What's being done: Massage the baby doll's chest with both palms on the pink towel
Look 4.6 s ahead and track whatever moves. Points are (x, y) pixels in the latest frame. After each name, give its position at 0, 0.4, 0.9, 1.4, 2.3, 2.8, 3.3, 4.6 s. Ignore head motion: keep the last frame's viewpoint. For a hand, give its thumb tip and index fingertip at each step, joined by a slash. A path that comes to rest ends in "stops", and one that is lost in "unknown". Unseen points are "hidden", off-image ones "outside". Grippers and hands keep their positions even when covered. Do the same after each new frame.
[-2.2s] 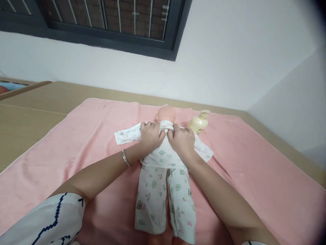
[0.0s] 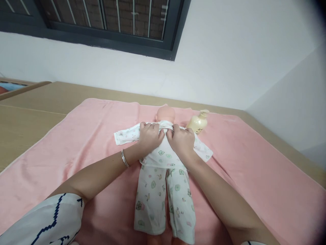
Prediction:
left hand: (161, 129)/(159, 130) (161, 129)/(159, 130) (161, 128)/(159, 130) (160, 128)/(160, 124) (162, 129)/(159, 130) (161, 129)/(158, 130) (161, 131)/(158, 133) (162, 157)/(156, 156)
right hand: (172, 128)/(173, 130) (172, 128)/(174, 127) (172, 129)/(175, 124) (173, 128)/(174, 130) (171, 128)/(172, 129) (171, 129)/(172, 132) (172, 130)/(173, 133) (174, 156)/(181, 156)

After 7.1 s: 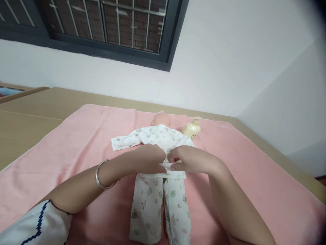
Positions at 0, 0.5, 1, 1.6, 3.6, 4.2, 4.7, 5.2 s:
left hand: (165, 171)/(154, 169) (157, 177)/(153, 177) (150, 184)/(156, 181) (162, 202)/(161, 194) (162, 138)/(201, 146) (151, 133)/(172, 137) (152, 121)/(164, 124) (159, 132)/(161, 126)

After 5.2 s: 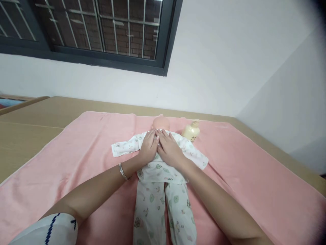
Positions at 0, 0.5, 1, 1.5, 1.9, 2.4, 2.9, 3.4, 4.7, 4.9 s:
left hand: (158, 136)/(160, 130) (156, 137)/(154, 125) (154, 137)/(151, 125) (153, 135)/(149, 125) (155, 135)/(152, 126) (156, 134)/(152, 129) (160, 139)/(156, 132) (161, 142)/(157, 132) (157, 137)/(156, 130) (163, 148)/(163, 137)
right hand: (158, 144)/(155, 131) (156, 149)/(151, 139) (155, 148)/(149, 138) (154, 147)/(149, 136) (160, 133)/(162, 125) (163, 135)/(168, 128) (164, 133)/(168, 127) (167, 134)/(168, 128) (161, 140)/(160, 132) (165, 134)/(166, 128)

